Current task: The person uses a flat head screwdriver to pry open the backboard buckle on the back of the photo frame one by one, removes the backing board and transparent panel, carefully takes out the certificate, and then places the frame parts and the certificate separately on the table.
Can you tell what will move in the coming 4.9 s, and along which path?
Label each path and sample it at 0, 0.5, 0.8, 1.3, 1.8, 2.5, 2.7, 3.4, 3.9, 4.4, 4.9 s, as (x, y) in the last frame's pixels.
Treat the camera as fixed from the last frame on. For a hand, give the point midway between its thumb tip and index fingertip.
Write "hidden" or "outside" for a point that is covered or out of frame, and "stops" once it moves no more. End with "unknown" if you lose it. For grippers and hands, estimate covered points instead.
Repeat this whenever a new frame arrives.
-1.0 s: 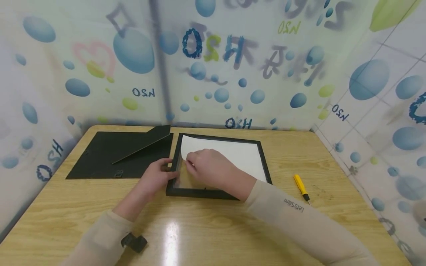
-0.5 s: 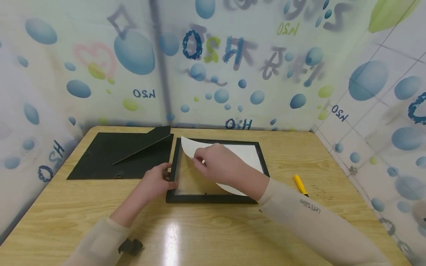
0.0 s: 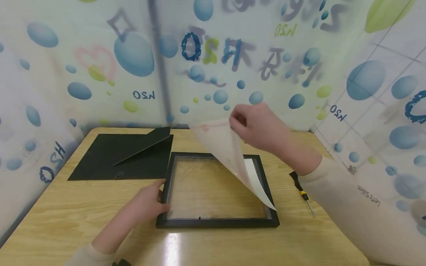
white certificate with pink border: (230, 151) (255, 139) (264, 125) (248, 125) (214, 147) (212, 151) (211, 150) (216, 150) stops
black photo frame: (217, 188) (218, 205) (219, 211) stops
transparent panel: (217, 188) (218, 205) (219, 211) stops
left hand: (164, 194) (160, 212) (160, 220) (161, 219) (171, 188) (182, 152) (185, 147) (189, 159) (187, 160) (182, 155) (163, 193)
right hand: (228, 123) (258, 86) (271, 65) (235, 78) (191, 116) (186, 125) (186, 124) (203, 132) unknown

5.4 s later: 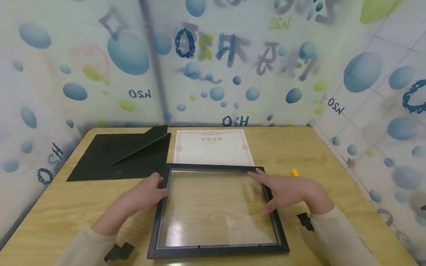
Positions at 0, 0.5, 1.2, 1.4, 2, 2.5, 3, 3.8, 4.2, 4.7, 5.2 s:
black photo frame: (216, 208) (209, 199) (209, 199) (210, 199) (211, 204) (212, 208) stops
transparent panel: (216, 208) (209, 199) (209, 199) (210, 199) (210, 204) (210, 207) (208, 201) (249, 152) (269, 145) (282, 147) hidden
left hand: (163, 189) (157, 168) (163, 162) (167, 167) (162, 193) (162, 199) (164, 182) (206, 129) (231, 120) (245, 135) unknown
right hand: (250, 192) (242, 191) (202, 224) (201, 227) (212, 239) (217, 245) (234, 222) (294, 135) (312, 121) (313, 136) unknown

